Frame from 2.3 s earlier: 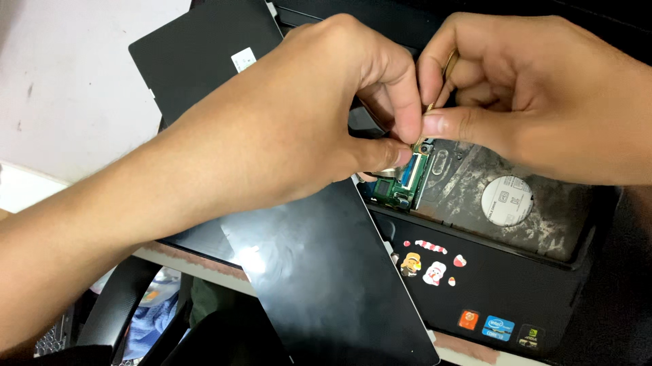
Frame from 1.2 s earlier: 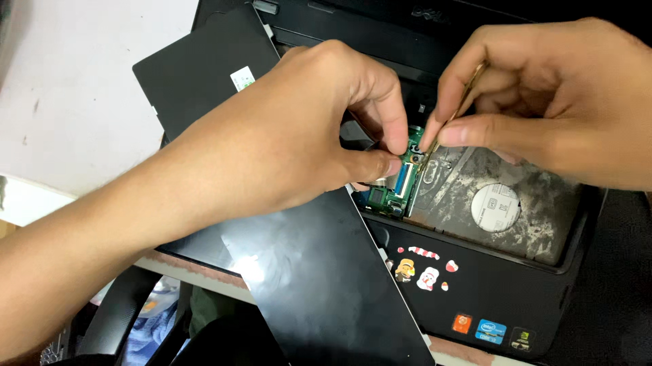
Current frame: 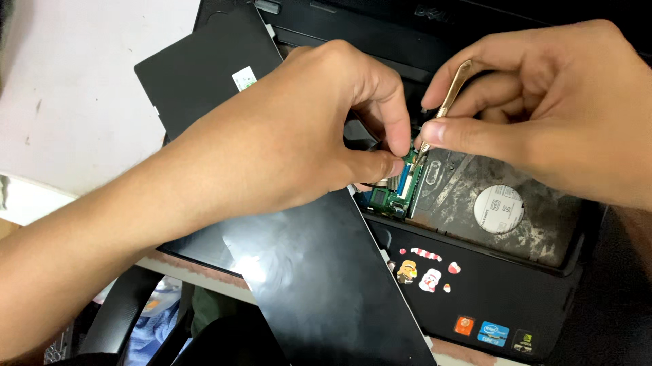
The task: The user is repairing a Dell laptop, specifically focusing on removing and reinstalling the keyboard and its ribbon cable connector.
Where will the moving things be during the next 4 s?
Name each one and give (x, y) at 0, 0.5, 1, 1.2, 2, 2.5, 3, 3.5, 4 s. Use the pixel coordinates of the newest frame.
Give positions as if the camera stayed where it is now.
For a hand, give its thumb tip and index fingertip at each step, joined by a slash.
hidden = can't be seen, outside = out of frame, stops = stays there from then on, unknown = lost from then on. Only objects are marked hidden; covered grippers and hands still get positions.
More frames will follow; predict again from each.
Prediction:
black laptop keyboard: (277, 198) (277, 198) (277, 198) (277, 198) (277, 198) (293, 241) (322, 276) (500, 34) (445, 68)
gold tweezers: (441, 114) (440, 115) (475, 95) (517, 81) outside outside outside hidden hidden
left hand: (394, 165)/(398, 161) (398, 173)/(404, 164) (398, 183)/(405, 154) (395, 173)/(411, 147) (70, 84)/(112, 25) (109, 76)/(152, 57) (31, 87)/(27, 79) unknown
right hand: (422, 132)/(423, 110) (422, 138)/(426, 115) (432, 117)/(448, 102) (464, 99)/(477, 78) outside (601, 314)/(573, 309) outside outside outside

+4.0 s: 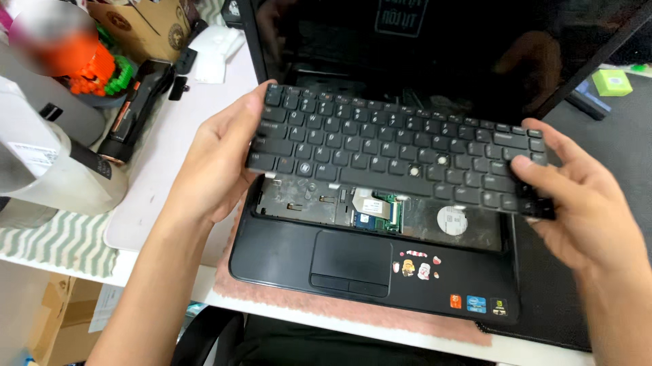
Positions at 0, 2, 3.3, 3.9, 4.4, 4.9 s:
black laptop keyboard: (399, 149) (379, 145) (371, 140) (372, 137) (391, 178) (402, 158)
left hand: (255, 97)/(282, 84) (253, 100)/(275, 118) (270, 123)/(265, 119) (268, 113)/(267, 120) (247, 87)/(268, 118) (264, 97)/(276, 123)

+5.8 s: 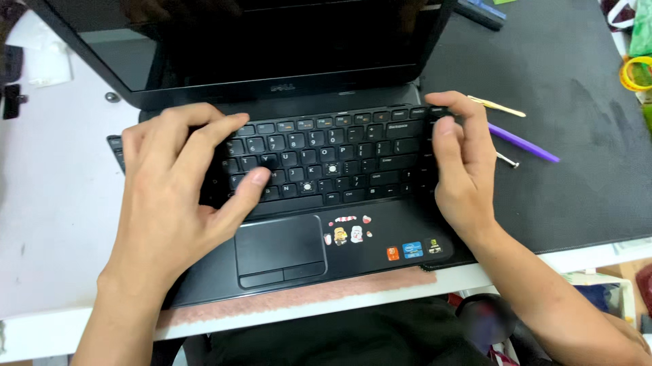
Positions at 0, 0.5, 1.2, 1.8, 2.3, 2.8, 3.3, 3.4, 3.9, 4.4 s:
black laptop keyboard: (285, 167) (297, 159) (293, 165) (293, 161) (280, 161) stops
small silver screwdriver: (503, 159) (503, 159) (503, 159) (503, 159) (503, 159) (503, 159) (478, 147) (479, 142) (462, 79) (457, 80)
left hand: (260, 169)/(242, 119) (251, 167)/(246, 110) (256, 167)/(248, 114) (250, 166)/(239, 119) (248, 178)/(234, 127) (238, 186)/(236, 141) (248, 192)/(238, 148) (249, 190)/(237, 145) (256, 189)/(237, 140) (287, 194)/(273, 128)
right hand: (441, 123)/(430, 102) (452, 114)/(416, 96) (407, 135)/(403, 104) (391, 137)/(390, 112) (276, 160)/(254, 127) (460, 131)/(459, 128) (484, 145)/(483, 148) (484, 138)/(487, 146) (488, 93)/(484, 80) (494, 119)/(491, 111)

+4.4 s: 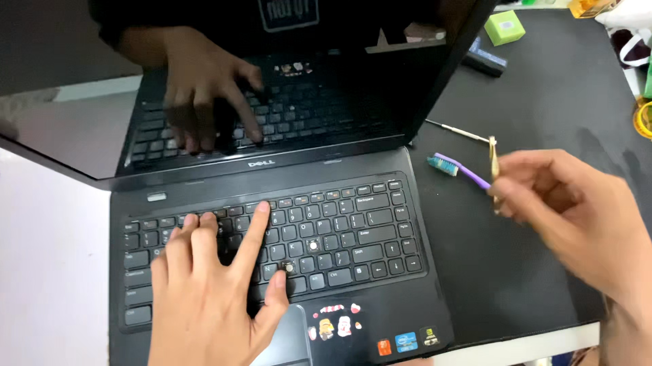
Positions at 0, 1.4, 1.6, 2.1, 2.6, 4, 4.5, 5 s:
gold tweezers: (495, 175) (121, 204) (127, 201) (133, 202) (136, 203) (255, 189) stops
left hand: (280, 276)/(262, 207) (197, 321)/(167, 251) (198, 319)/(170, 250) (198, 317)/(169, 247) (190, 319)/(168, 248) (217, 311)/(181, 244) stops
right hand: (503, 186)/(498, 175) (110, 219)/(109, 210) (117, 216)/(114, 207) (122, 218)/(123, 217) (132, 219)/(125, 212) (239, 199)/(239, 194) (243, 202)/(238, 200) (240, 200)/(237, 199)

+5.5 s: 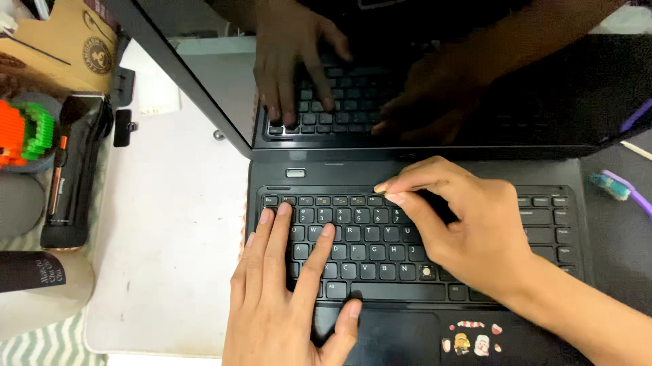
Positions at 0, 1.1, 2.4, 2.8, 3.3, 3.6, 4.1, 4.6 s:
gold tweezers: (418, 187) (535, 185) outside (625, 188) (616, 193) (613, 193) outside outside
left hand: (358, 298)/(330, 225) (355, 298)/(330, 227) (352, 297)/(327, 229) (347, 293)/(322, 229) (347, 292)/(319, 229) (347, 296)/(322, 232) (351, 305)/(333, 241) (314, 172)/(319, 84)
right hand: (396, 191)/(392, 189) (508, 184)/(499, 189) (631, 176)/(616, 176) (596, 190)/(585, 189) (592, 191)/(574, 194) (590, 191)/(576, 196) outside outside

